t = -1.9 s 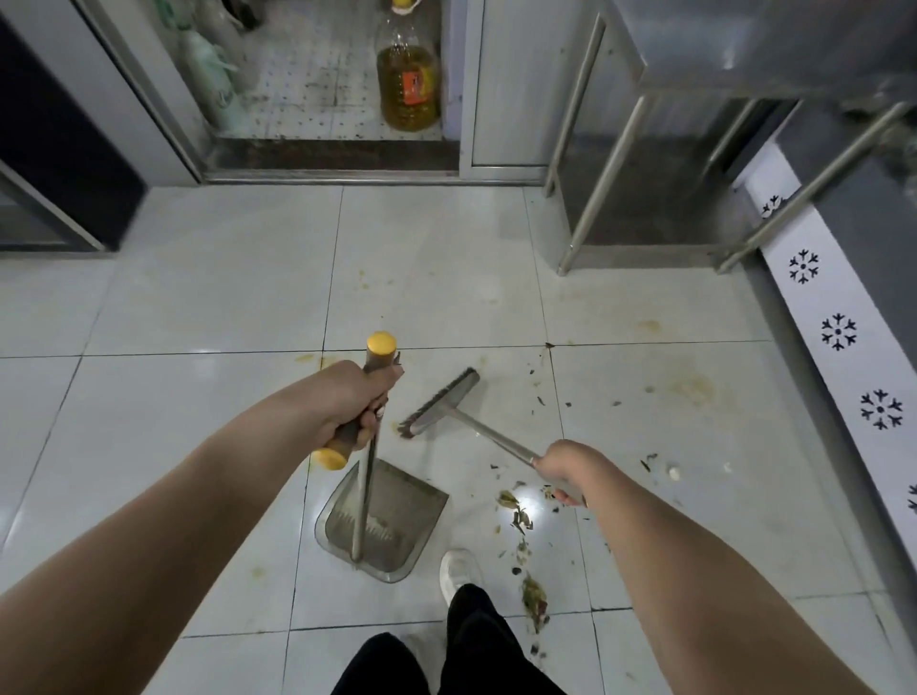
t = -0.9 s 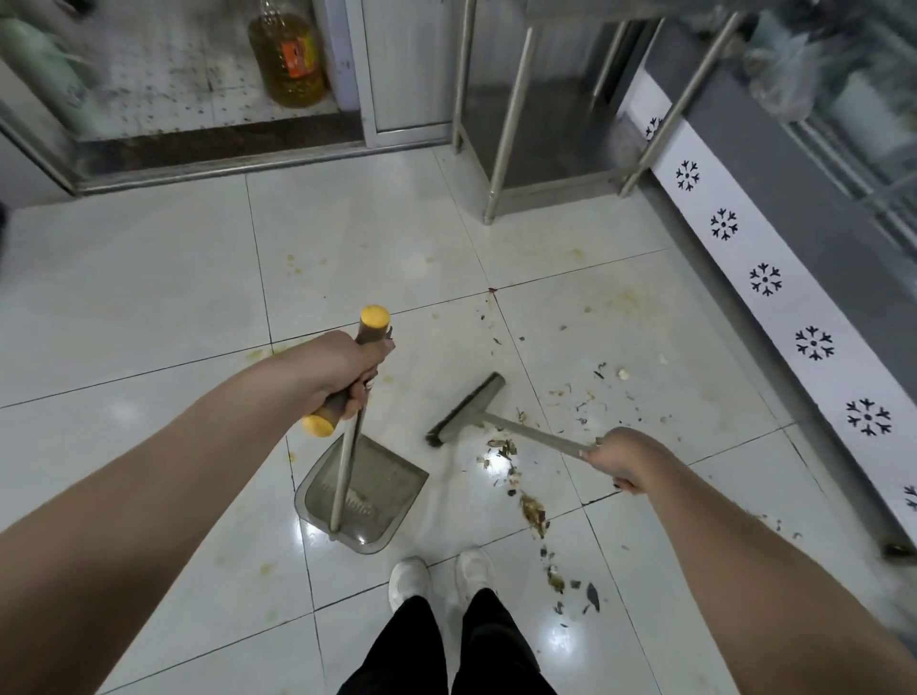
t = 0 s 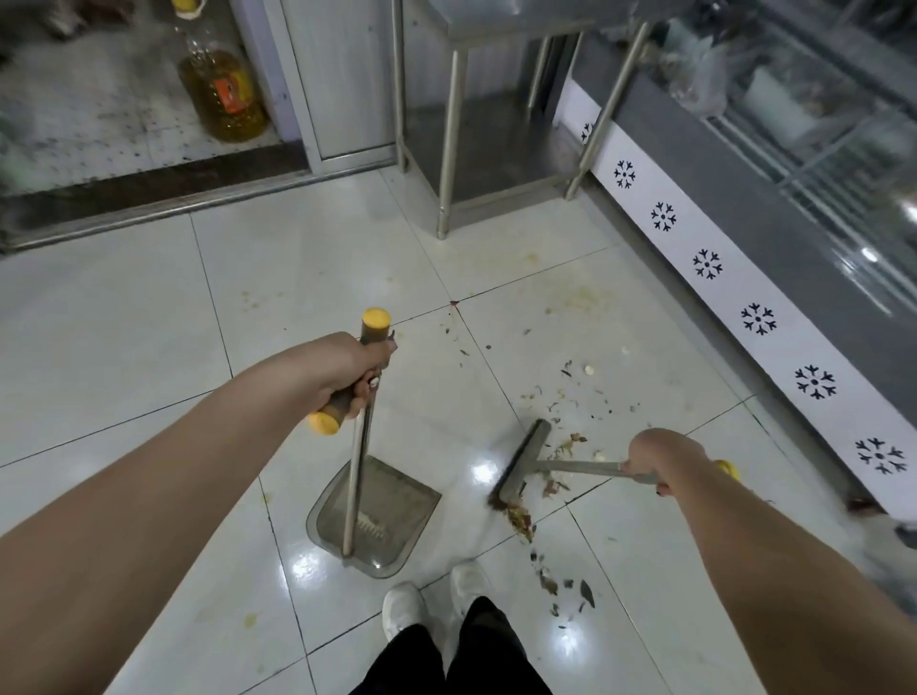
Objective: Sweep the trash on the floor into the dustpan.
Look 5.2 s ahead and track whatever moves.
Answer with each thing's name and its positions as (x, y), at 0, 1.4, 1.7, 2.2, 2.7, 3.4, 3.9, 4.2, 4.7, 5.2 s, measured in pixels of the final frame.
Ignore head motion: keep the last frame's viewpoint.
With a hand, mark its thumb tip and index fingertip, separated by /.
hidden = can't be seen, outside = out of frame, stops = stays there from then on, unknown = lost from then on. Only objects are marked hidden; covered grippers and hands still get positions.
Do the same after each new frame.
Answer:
gray long-handled dustpan: (372, 510) (446, 228) (437, 234) (453, 241) (475, 256) (536, 230) (541, 230) (578, 219) (635, 207) (603, 209)
gray broom with yellow tip: (580, 467) (527, 273) (554, 274) (513, 275) (576, 325) (589, 292) (635, 360) (650, 326) (674, 302) (643, 369)
pile of food scraps and leaves: (533, 513) (553, 447) (553, 447) (553, 447) (553, 447) (553, 447) (556, 461) (563, 455) (563, 455) (583, 414)
left hand: (398, 343)/(375, 369) (460, 158)/(443, 164) (459, 161)/(440, 165) (474, 173)/(457, 180) (514, 183)/(492, 184) (564, 172)/(545, 171) (609, 183)/(585, 174) (647, 181)/(624, 172) (691, 191)/(670, 180) (689, 203)/(668, 185)
right hand: (642, 464)/(660, 475) (579, 284)/(582, 292) (601, 273)/(612, 276) (566, 296)/(566, 298) (622, 346)/(622, 356) (628, 319)/(625, 325) (678, 405)/(679, 408) (685, 375)/(699, 382) (696, 344)/(695, 346) (651, 416)/(641, 424)

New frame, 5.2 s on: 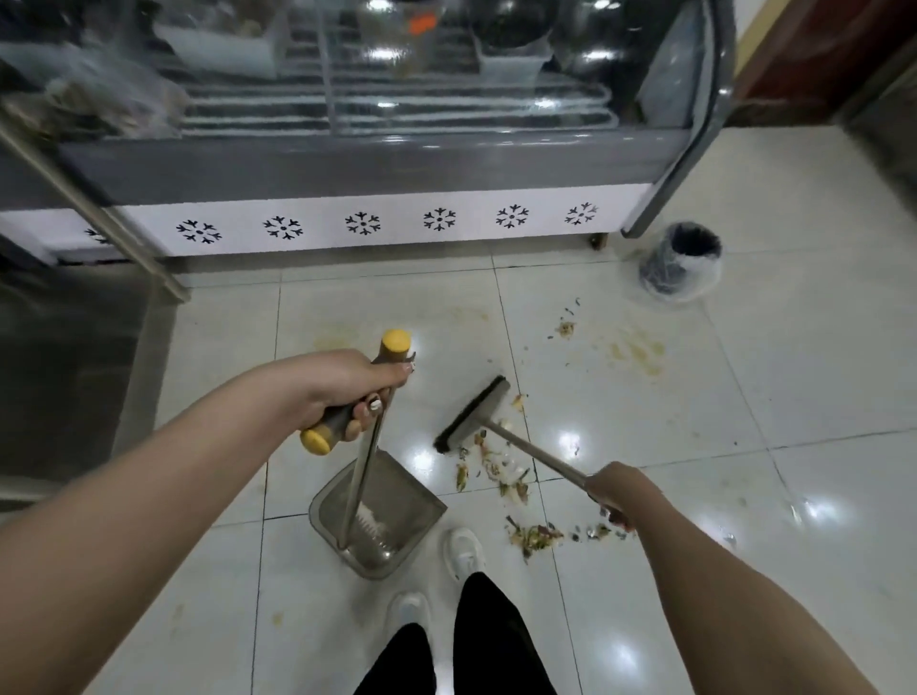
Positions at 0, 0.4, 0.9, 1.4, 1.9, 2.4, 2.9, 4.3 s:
gray long-handled dustpan: (375, 507) (398, 522) (441, 523) (530, 332) (547, 150) (552, 83) (513, 86) (508, 144)
gray broom with yellow tip: (530, 450) (500, 423) (576, 467) (591, 360) (601, 257) (590, 229) (581, 249) (567, 307)
pile of food scraps and leaves: (513, 490) (515, 493) (536, 502) (503, 495) stops
left hand: (416, 366)/(382, 390) (431, 382)/(400, 405) (480, 356)/(450, 375) (560, 210)/(534, 213) (597, 86)/(569, 81) (614, 66)/(584, 56) (608, 68)/(579, 52) (608, 119)/(577, 103)
right hand: (597, 487)/(602, 502) (560, 470)/(564, 480) (645, 514)/(651, 526) (638, 415)/(635, 422) (615, 293)/(613, 309) (599, 256)/(599, 265) (614, 283)/(612, 291) (579, 351)/(570, 353)

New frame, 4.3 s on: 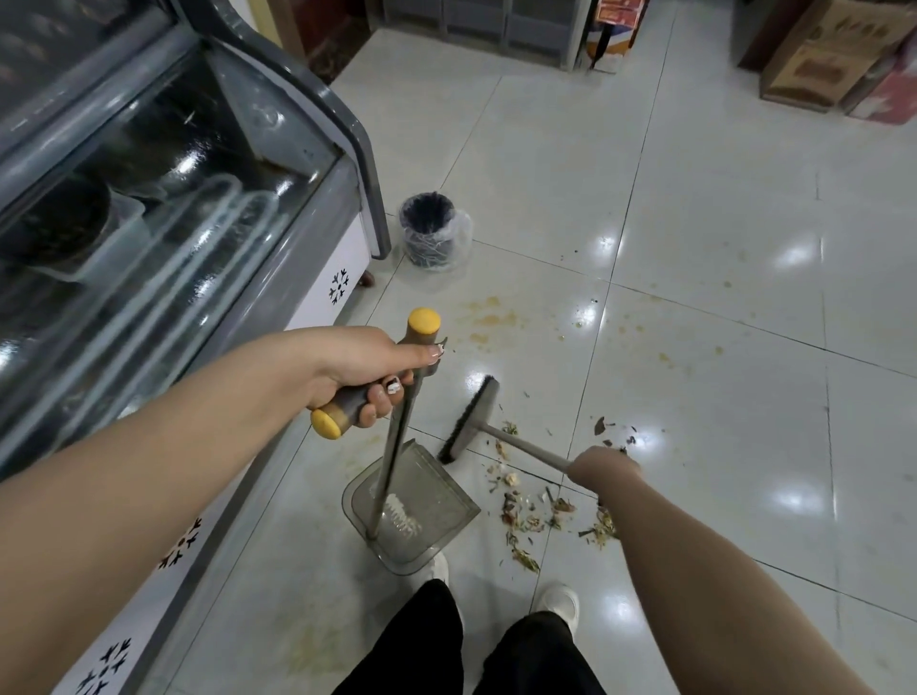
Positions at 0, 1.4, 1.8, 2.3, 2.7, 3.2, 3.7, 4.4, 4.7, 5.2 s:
gray long-handled dustpan: (407, 502) outside outside outside outside outside outside outside outside outside
gray broom with yellow tip: (524, 446) (619, 560) (611, 587) (717, 557) (721, 633) (784, 558) (803, 543) (777, 502) (752, 489) (871, 494)
pile of food scraps and leaves: (537, 513) (615, 587) (638, 613) (804, 660) outside outside outside outside (877, 585) outside
left hand: (448, 351)/(406, 375) (545, 592)/(524, 661) outside outside outside outside outside outside outside outside
right hand: (585, 472)/(588, 487) (694, 584)/(705, 602) (696, 607)/(709, 617) (787, 534)/(790, 536) (797, 597)/(810, 603) (839, 515)/(820, 500) (850, 494)/(828, 484) (828, 466)/(848, 463) (809, 481)/(801, 480) outside

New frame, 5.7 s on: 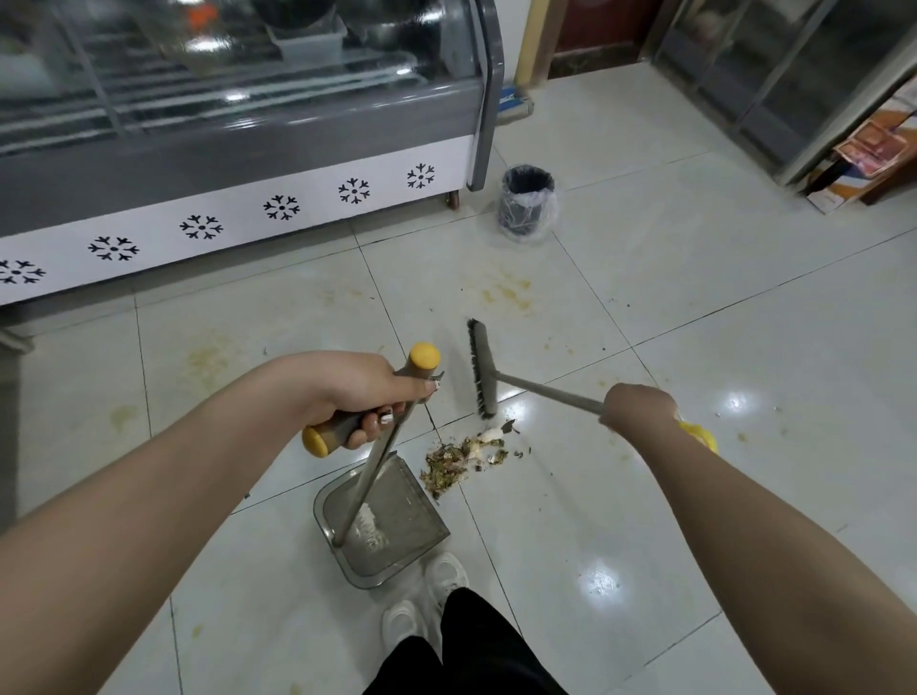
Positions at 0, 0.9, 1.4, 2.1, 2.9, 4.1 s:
gray long-handled dustpan: (378, 514) (372, 509) (378, 539) (364, 558) (346, 536) (376, 514)
gray broom with yellow tip: (556, 394) (544, 461) (546, 483) (566, 499) (542, 484) (450, 559)
pile of food scraps and leaves: (466, 456) (466, 456) (466, 456) (466, 456) (466, 456) (383, 502)
left hand: (438, 389)/(396, 407) (437, 415)/(394, 434) (433, 437)/(393, 457) (431, 447)/(392, 470) (381, 434)/(342, 457) (401, 442)/(364, 459)
right hand: (618, 414)/(617, 416) (545, 477)/(551, 491) (559, 509)/(558, 532) (582, 525)/(579, 540) (543, 500)/(557, 517) (451, 584)/(465, 603)

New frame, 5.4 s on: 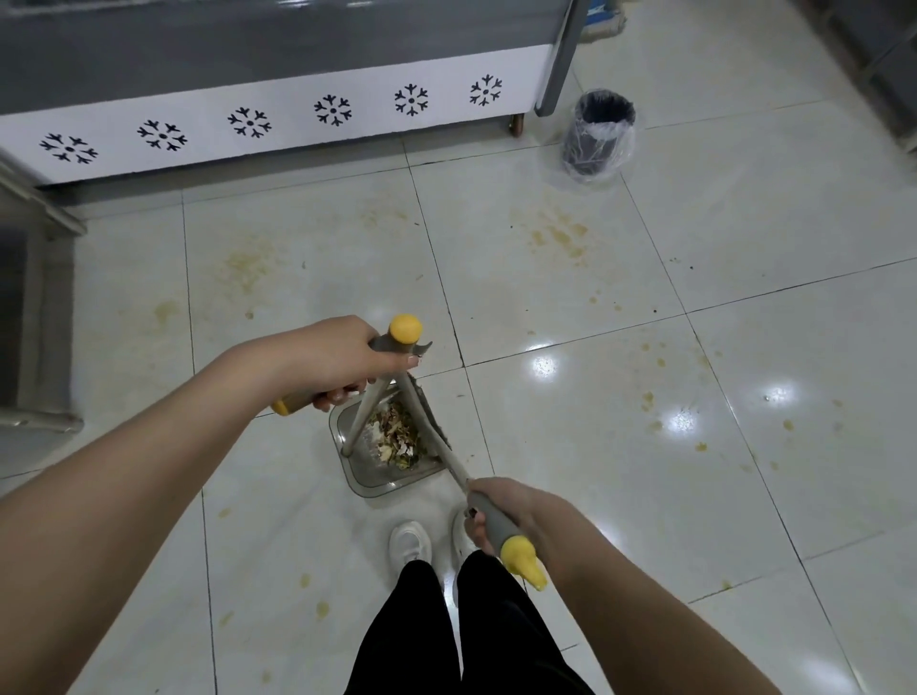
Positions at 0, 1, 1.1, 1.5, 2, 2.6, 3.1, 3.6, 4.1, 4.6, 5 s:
gray long-handled dustpan: (384, 436) (330, 494) (327, 503) (352, 537) (344, 631) outside (225, 691) (222, 652) (242, 656) (265, 629) (269, 632)
gray broom with yellow tip: (461, 477) (486, 462) (502, 461) (469, 501) (522, 522) (440, 492) (456, 525) (376, 471) (451, 518) (503, 511) (485, 542)
pile of food scraps and leaves: (397, 434) (333, 494) (333, 505) (361, 542) (358, 624) outside (234, 690) (228, 652) (249, 659) (279, 629) (279, 634)
left hand: (421, 362)/(381, 381) (343, 412)/(301, 434) (344, 420)/(302, 442) (370, 434)/(338, 458) (298, 535)/(257, 578) (221, 579)/(174, 635) (224, 554)/(182, 603) (244, 525)/(193, 575) (281, 514)/(229, 559) (282, 519)/(239, 548) (295, 516)/(252, 545)
right hand: (463, 494)/(473, 511) (502, 457)/(516, 487) (518, 458)/(533, 489) (478, 503)/(487, 529) (533, 525)/(549, 562) (442, 508)/(455, 522) (475, 551)/(498, 569) (382, 490)/(407, 496) (484, 559)/(507, 561) (519, 549)/(533, 582) (492, 565)/(502, 588)

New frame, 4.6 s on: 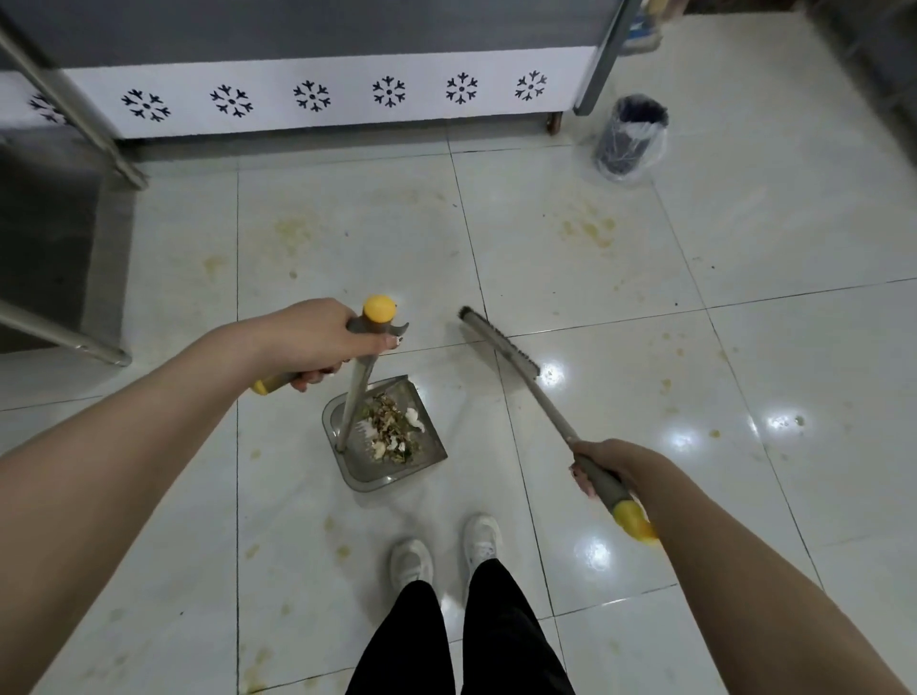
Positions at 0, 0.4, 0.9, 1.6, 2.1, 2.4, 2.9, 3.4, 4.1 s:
gray long-handled dustpan: (380, 430) (382, 435) (380, 436) (373, 431) (364, 430) (359, 435) (356, 444) (354, 454) (331, 502)
gray broom with yellow tip: (553, 413) (536, 436) (543, 417) (506, 440) (487, 431) (509, 426) (485, 444) (519, 438) (485, 497)
pile of food scraps and leaves: (393, 428) (392, 433) (390, 435) (382, 429) (376, 426) (369, 433) (368, 439) (366, 449) (343, 498)
left hand: (400, 342)/(361, 364) (410, 341)/(371, 363) (406, 342)/(367, 362) (405, 336)/(366, 356) (400, 338)/(359, 358) (395, 342)/(356, 362) (388, 349)/(347, 370) (374, 356)/(330, 376) (351, 407)/(280, 412)
right hand: (565, 447)/(579, 472) (541, 458)/(552, 472) (550, 432)/(558, 451) (525, 441)/(541, 464) (497, 446)/(506, 466) (528, 423)/(541, 449) (498, 451)/(514, 473) (533, 445)/(545, 475) (490, 506)/(494, 530)

